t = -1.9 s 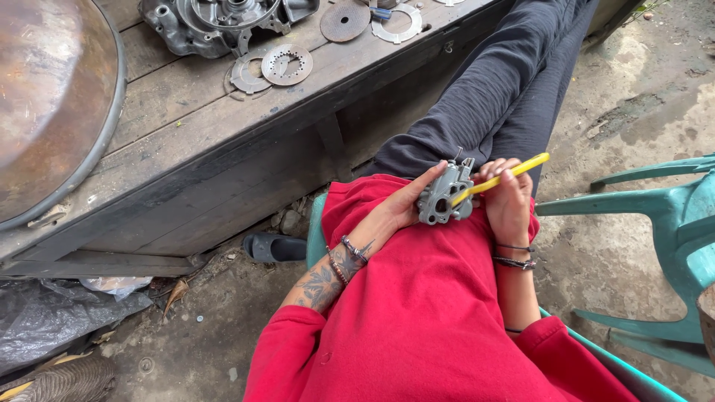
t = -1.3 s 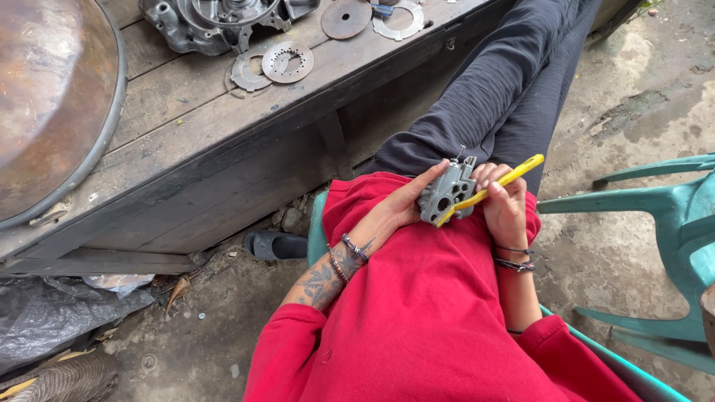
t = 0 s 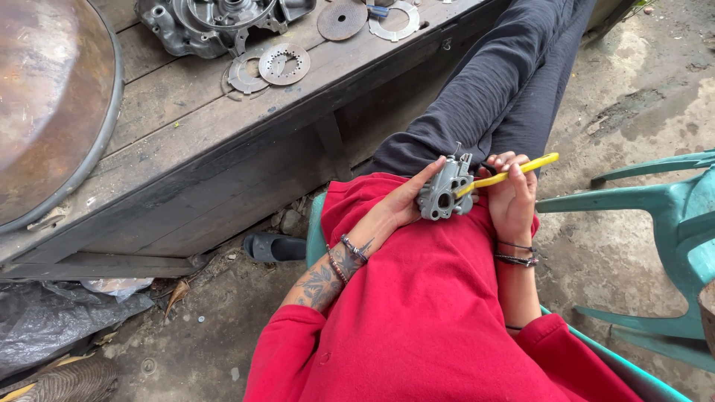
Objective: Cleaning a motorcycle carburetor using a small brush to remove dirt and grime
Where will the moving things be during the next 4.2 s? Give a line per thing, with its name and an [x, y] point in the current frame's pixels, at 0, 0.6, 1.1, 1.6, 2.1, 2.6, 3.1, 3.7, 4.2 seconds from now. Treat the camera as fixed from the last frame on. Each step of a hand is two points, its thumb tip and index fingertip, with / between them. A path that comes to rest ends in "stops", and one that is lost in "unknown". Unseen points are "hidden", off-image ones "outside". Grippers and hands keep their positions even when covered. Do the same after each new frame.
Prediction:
right hand: [513, 167]/[504, 175] [509, 168]/[499, 175] [504, 168]/[494, 173] [504, 170]/[498, 177] [509, 168]/[502, 176] [526, 160]/[516, 166] [515, 165]/[504, 172] [514, 164]/[505, 172] [528, 158]/[518, 167]

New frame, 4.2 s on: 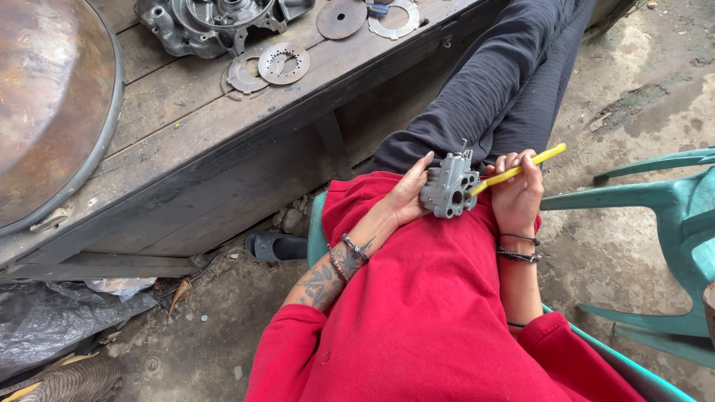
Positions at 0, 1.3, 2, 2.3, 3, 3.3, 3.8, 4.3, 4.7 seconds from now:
gray metal carburetor: [450, 185] [450, 182] [450, 185] [449, 185] [442, 187] [440, 188] [443, 203] [450, 197] [450, 196]
small yellow brush: [517, 170] [524, 163] [522, 164] [519, 164] [578, 83] outside [699, 23] [546, 147] [544, 160]
left hand: [436, 145]/[460, 166] [437, 145]/[454, 165] [437, 148]/[458, 168] [436, 146]/[458, 167] [436, 152]/[457, 165] [428, 158]/[461, 172] [434, 168]/[468, 183] [451, 160]/[472, 178] [453, 158]/[470, 178]
right hand: [528, 156]/[518, 165] [546, 154]/[528, 157] [545, 154]/[527, 158] [541, 154]/[525, 157] [573, 54]/[564, 57] outside [679, 9]/[686, 13] [574, 130]/[542, 120] [570, 140]/[531, 144]

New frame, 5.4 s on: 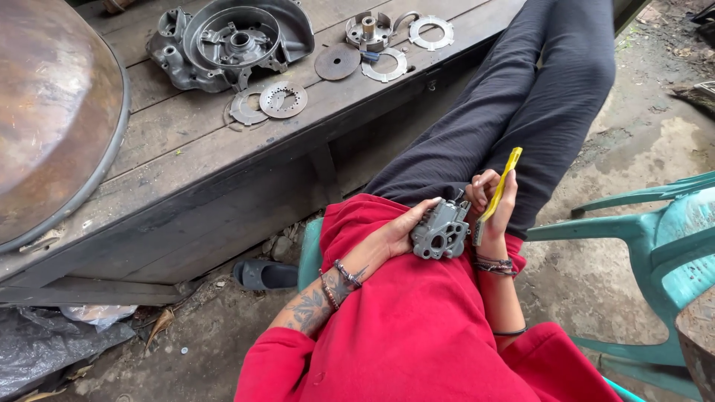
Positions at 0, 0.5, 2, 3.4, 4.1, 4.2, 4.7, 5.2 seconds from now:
small yellow brush: [498, 194] [499, 188] [503, 161] [577, 69] [500, 136] [502, 146] [491, 161] [518, 198]
right hand: [518, 170]/[481, 184] [519, 165]/[482, 176] [485, 146]/[493, 133] [562, 51]/[567, 49] [497, 125]/[486, 117] [500, 129]/[484, 121] [500, 144]/[474, 141] [543, 193]/[518, 184]

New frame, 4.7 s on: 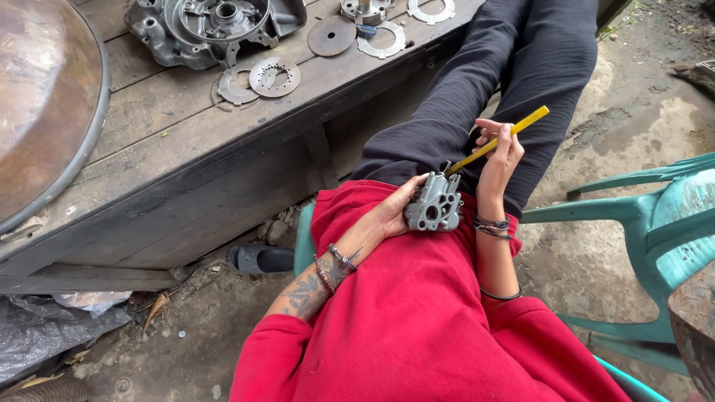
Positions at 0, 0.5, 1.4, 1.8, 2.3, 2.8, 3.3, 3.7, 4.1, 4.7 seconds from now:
small yellow brush: [497, 142] [524, 181] [483, 192] [486, 189] [490, 178] [485, 180] [487, 184] [491, 176] [493, 178] [485, 181]
right hand: [507, 125]/[480, 121] [549, 176]/[524, 167] [502, 171]/[485, 186] [502, 174]/[487, 185] [516, 163]/[495, 171] [514, 167]/[494, 173] [506, 166]/[489, 179] stops

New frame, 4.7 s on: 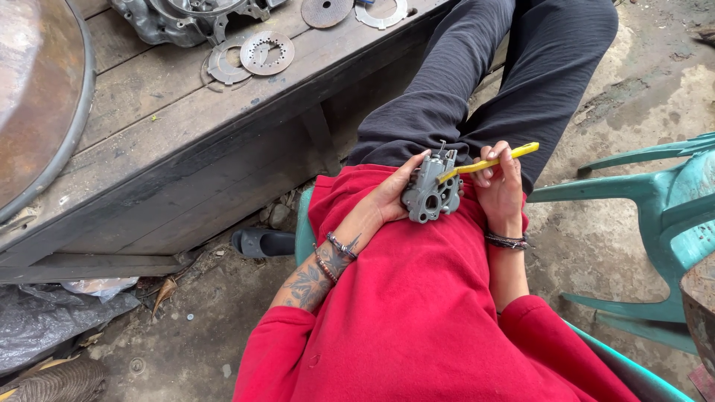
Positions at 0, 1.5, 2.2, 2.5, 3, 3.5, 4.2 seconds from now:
gray metal carburetor: [432, 188] [419, 192] [441, 225] [425, 211] stops
small yellow brush: [486, 164] [478, 176] [487, 195] [489, 181] [496, 182] [501, 181] [498, 171]
left hand: [435, 143]/[450, 167] [405, 157]/[435, 170] [427, 192]/[449, 208] [408, 170]/[447, 191] [409, 177]/[441, 193] [412, 175]/[448, 193] [410, 174]/[443, 190]
right hand: [509, 148]/[493, 157] [492, 157]/[476, 174] [514, 166]/[508, 152] [501, 158]/[513, 156] [513, 158]/[517, 158] [521, 155]/[523, 155] [502, 155]/[507, 153]

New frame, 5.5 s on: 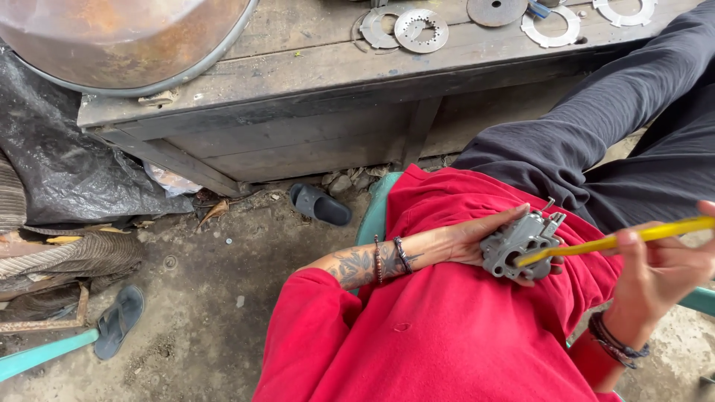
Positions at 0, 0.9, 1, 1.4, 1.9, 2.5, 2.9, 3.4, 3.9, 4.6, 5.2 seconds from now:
gray metal carburetor: [522, 245] [518, 245] [522, 245] [516, 246] [510, 250] [509, 249] [507, 249] [507, 249] [510, 242] [511, 230] [512, 232]
small yellow brush: [617, 240] [631, 238] [608, 240] [594, 240] [558, 248] [606, 244] [617, 244] [629, 249] [606, 231] [592, 216] [597, 225]
left hand: [522, 204]/[547, 235] [519, 204]/[544, 230] [520, 205]/[543, 230] [520, 203]/[549, 239] [513, 208]/[542, 241] [509, 200]/[548, 241] [508, 200]/[548, 240] [509, 202]/[545, 241] [507, 194]/[540, 228] [504, 191]/[527, 215] [507, 190]/[530, 218]
right hand: [620, 224]/[626, 230] [639, 222]/[661, 218] [617, 224]/[625, 227] [605, 225]/[682, 202] [574, 232]/[641, 203] [615, 227]/[688, 210] [629, 226]/[701, 215] [637, 231]/[675, 234] [614, 217]/[673, 203] [616, 203]/[624, 204] [629, 211]/[631, 213]

